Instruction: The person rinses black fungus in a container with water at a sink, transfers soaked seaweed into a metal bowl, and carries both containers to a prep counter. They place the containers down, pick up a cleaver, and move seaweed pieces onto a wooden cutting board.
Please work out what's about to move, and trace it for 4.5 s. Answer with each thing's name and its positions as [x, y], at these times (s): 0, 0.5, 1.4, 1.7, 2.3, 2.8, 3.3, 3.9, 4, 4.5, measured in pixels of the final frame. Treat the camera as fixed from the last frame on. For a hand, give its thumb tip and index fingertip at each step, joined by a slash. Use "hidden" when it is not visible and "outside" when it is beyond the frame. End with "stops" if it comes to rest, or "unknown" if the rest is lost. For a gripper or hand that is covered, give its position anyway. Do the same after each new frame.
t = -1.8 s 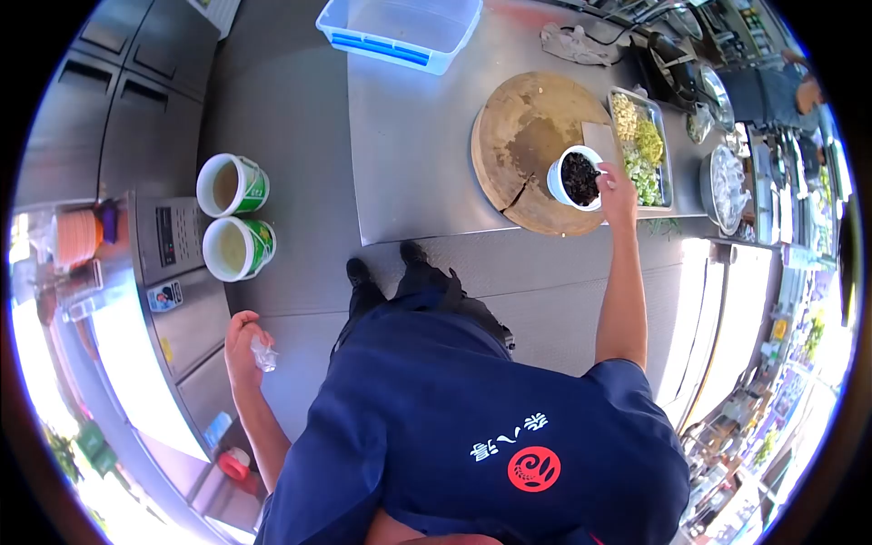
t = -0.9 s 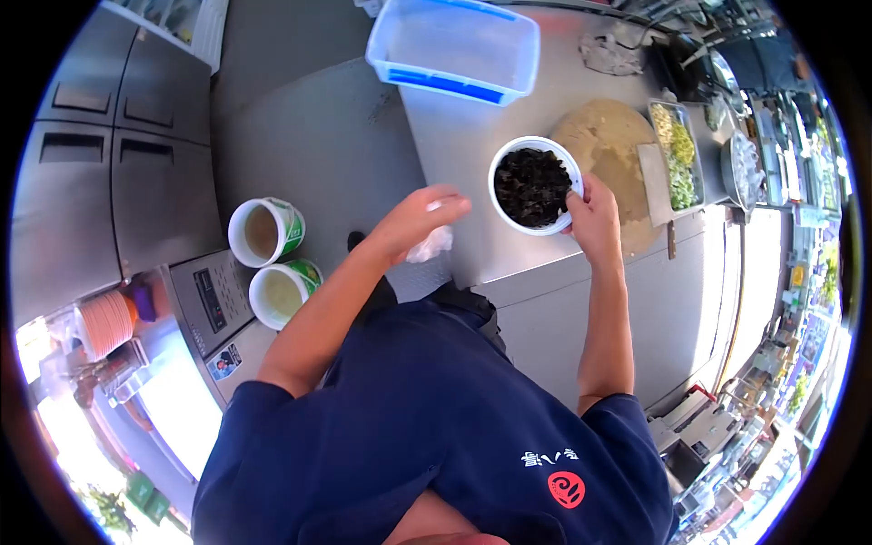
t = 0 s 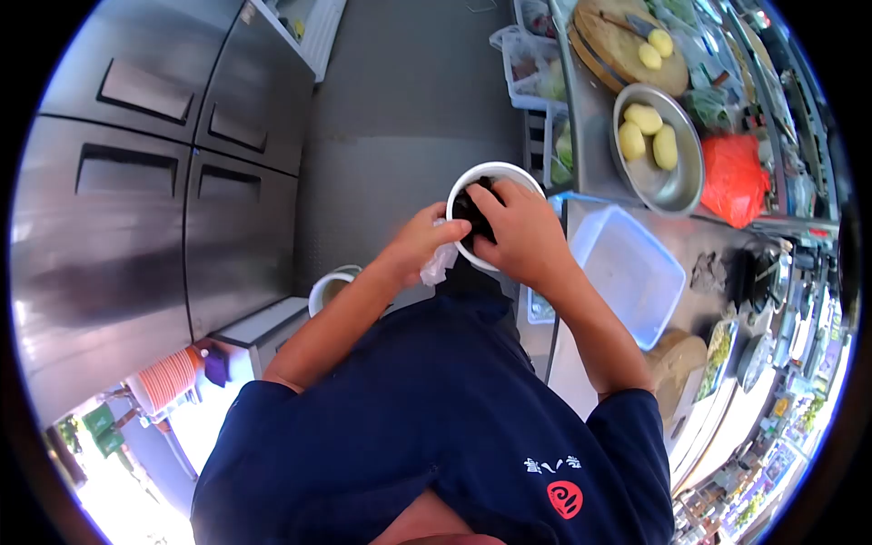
white plastic tub of black fungus: [493, 215] outside outside outside outside outside outside outside outside hidden
crumpled white plastic wrap: [439, 264] [383, 18] outside outside outside outside outside outside stops
left hand: [466, 222]/[470, 210] outside outside outside outside outside outside outside outside unknown
right hand: [483, 231]/[476, 191] outside outside outside outside outside outside unknown

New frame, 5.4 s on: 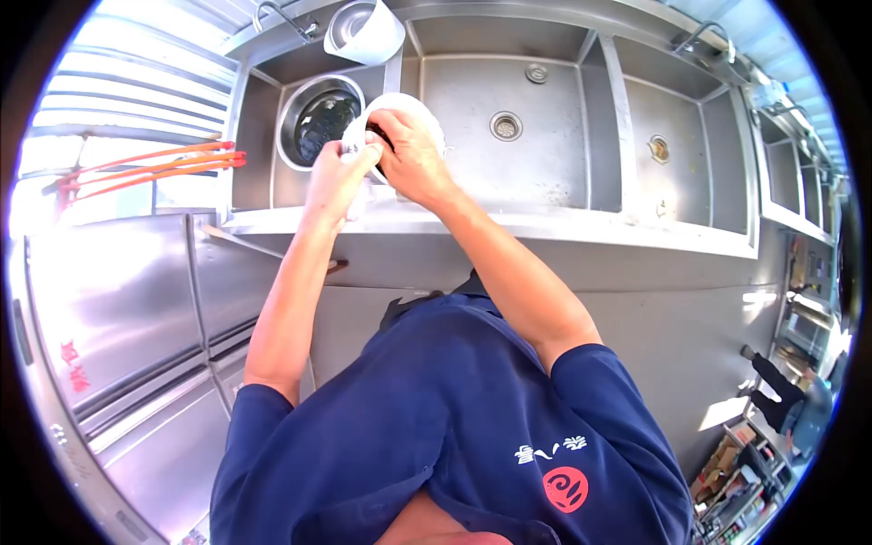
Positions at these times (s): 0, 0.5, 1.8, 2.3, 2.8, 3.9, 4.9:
white plastic tub of black fungus: [395, 136] [406, 56] [269, 108] [263, 66] [279, 61] [286, 65] [288, 74]
crumpled white plastic wrap: [358, 200] hidden [263, 154] [254, 99] [269, 92] [275, 95] [272, 105]
left hand: [376, 147]/[367, 151] [420, 67]/[372, 59] [256, 122]/[265, 126] [253, 77]/[262, 80] [267, 71]/[278, 73] [275, 75]/[284, 78] [273, 83]/[285, 83]
right hand: [369, 138]/[368, 126] [400, 63]/[399, 49] [285, 69]/[284, 69] [300, 22]/[307, 26] [322, 17]/[323, 18] [313, 31]/[316, 33] [275, 41]/[277, 38]

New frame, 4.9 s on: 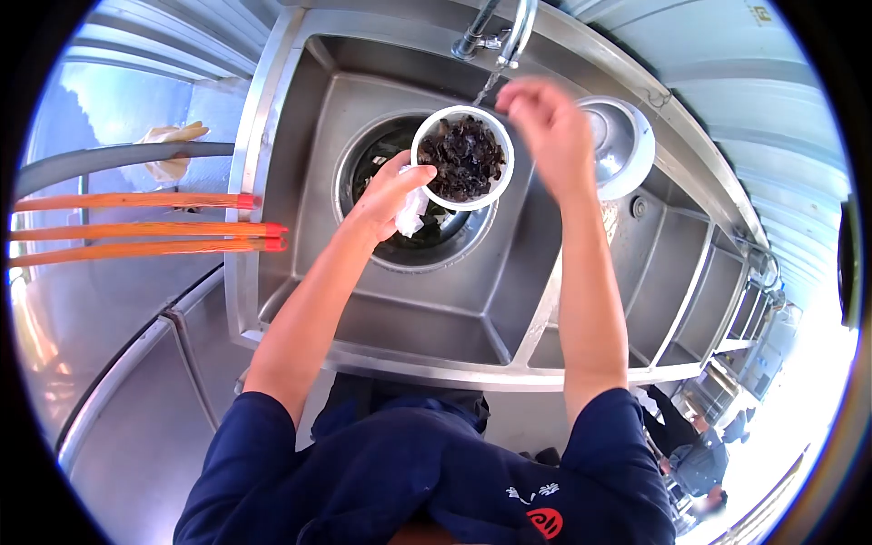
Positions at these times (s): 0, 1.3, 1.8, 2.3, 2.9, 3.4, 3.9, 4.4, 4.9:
white plastic tub of black fungus: [462, 158] [622, 392] [632, 416] [631, 417] [626, 421] [630, 424] [636, 421] stops
crumpled white plastic wrap: [410, 213] [567, 414] [580, 433] [581, 433] [579, 431] [584, 435] stops
left hand: [430, 171]/[433, 158] [610, 401]/[605, 381] [621, 422]/[613, 408] [620, 426]/[613, 406] [620, 422]/[614, 411] stops
right hand: [514, 111]/[509, 92] [646, 412]/[650, 402] [629, 434]/[643, 422] [628, 452]/[654, 433] [619, 445]/[649, 418] [618, 452]/[656, 419] [624, 429]/[650, 410] [645, 444]/[660, 437] [638, 437]/[649, 429]

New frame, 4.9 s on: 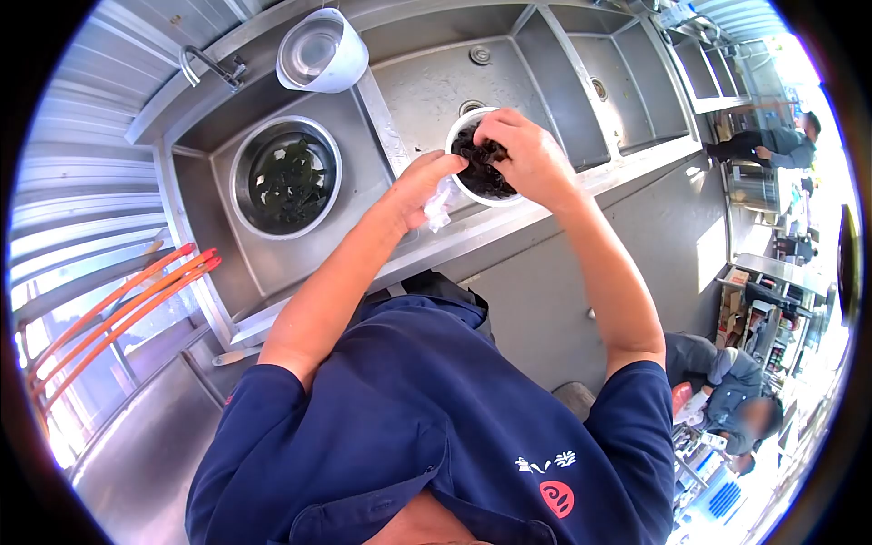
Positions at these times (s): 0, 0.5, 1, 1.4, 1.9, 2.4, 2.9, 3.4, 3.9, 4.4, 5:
white plastic tub of black fungus: [490, 155] [490, 157] [485, 156] [487, 157] [478, 155] [458, 142] [438, 116] [451, 89] [475, 89] [470, 86] [432, 143]
crumpled white plastic wrap: [440, 204] [441, 212] [444, 211] [443, 210] [431, 208] [410, 194] [394, 165] hidden hidden hidden [406, 189]
left hand: [462, 162]/[469, 166] [460, 161]/[470, 157] [455, 159]/[465, 162] [461, 162]/[468, 165] [448, 159]/[459, 161] [430, 144]/[435, 153] [431, 120]/[407, 119] [457, 104]/[418, 77] [485, 108]/[446, 71] [479, 107]/[440, 75] [406, 150]/[414, 149]
right hand: [495, 161]/[483, 140] [494, 199]/[496, 137] [493, 215]/[491, 144] [503, 194]/[504, 135] [495, 169]/[489, 137] [446, 138]/[453, 114] [425, 105]/[428, 92] [443, 84]/[445, 73] [493, 76]/[469, 65] [464, 79]/[459, 66] [440, 139]/[435, 122]

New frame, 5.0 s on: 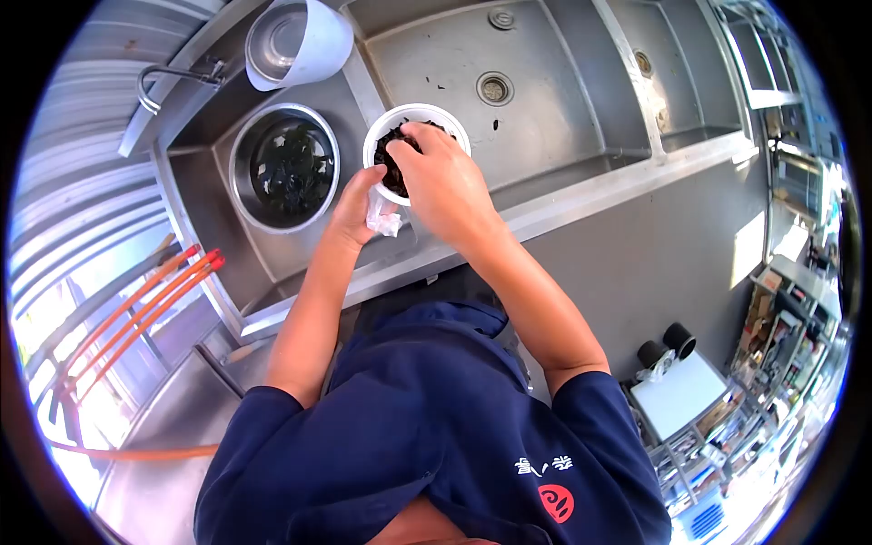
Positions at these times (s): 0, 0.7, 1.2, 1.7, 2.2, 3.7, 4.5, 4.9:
white plastic tub of black fungus: [416, 154] [390, 178] [391, 159] [362, 159] [299, 199] [250, 152] [215, 131] [214, 132]
crumpled white plastic wrap: [383, 214] [382, 226] [384, 218] [361, 221] [314, 247] [260, 189] [226, 172] [226, 172]
left hand: [380, 168]/[395, 161] [362, 191]/[374, 179] [369, 180]/[378, 174] [338, 185]/[355, 170] [290, 226]/[302, 213] [240, 171]/[250, 163] [206, 153]/[217, 149] [205, 152]/[217, 150]
right hand: [408, 168]/[399, 146] [488, 126]/[493, 124] [425, 121]/[419, 109] [370, 124]/[364, 117] [329, 132]/[324, 130] [225, 138]/[222, 136] [217, 55]/[218, 57] [226, 66]/[225, 62]

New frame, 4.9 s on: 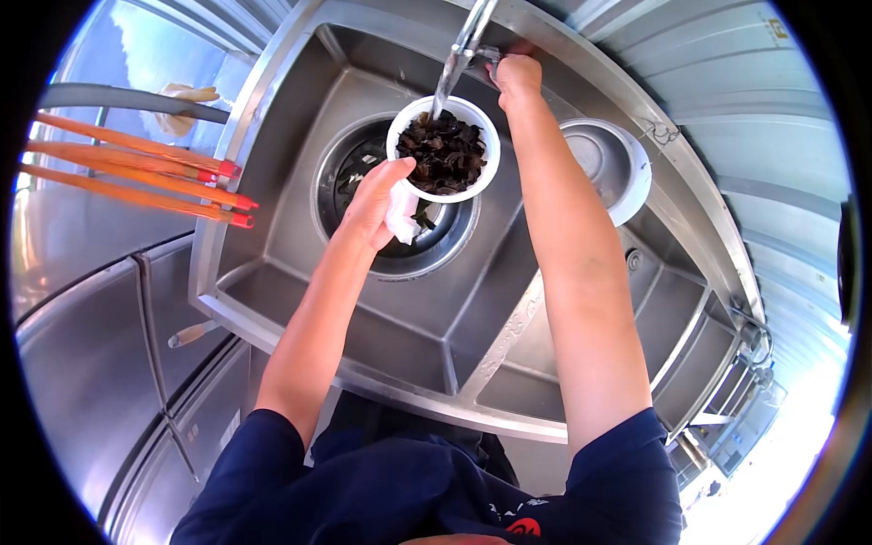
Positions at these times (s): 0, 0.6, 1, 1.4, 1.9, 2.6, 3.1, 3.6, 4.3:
white plastic tub of black fungus: [443, 149] [422, 151] [423, 148] [427, 146] [427, 181] [447, 272] [445, 306] [414, 323] [381, 389]
crumpled white plastic wrap: [402, 213] [389, 216] [389, 212] [390, 211] [388, 245] [407, 322] [395, 345] [358, 359] [322, 410]
small steel bowl: [595, 166] [595, 166] [595, 166] [595, 166] [595, 166] [595, 166] [595, 166] [575, 172] [651, 345]
left hand: [409, 156]/[414, 164] [392, 167]/[399, 169] [394, 165]/[401, 164] [397, 158]/[400, 165] [399, 196]/[408, 184] [443, 290]/[408, 254] [416, 318]/[427, 285] [377, 337]/[387, 296] [341, 401]/[364, 353]
right hand: [494, 61]/[496, 53] [496, 71]/[492, 69] [495, 70]/[491, 82] [494, 52]/[493, 54] [430, 176]/[425, 160] [449, 263]/[455, 249] [490, 301]/[491, 283] [616, 140]/[611, 131] [648, 402]/[649, 401]

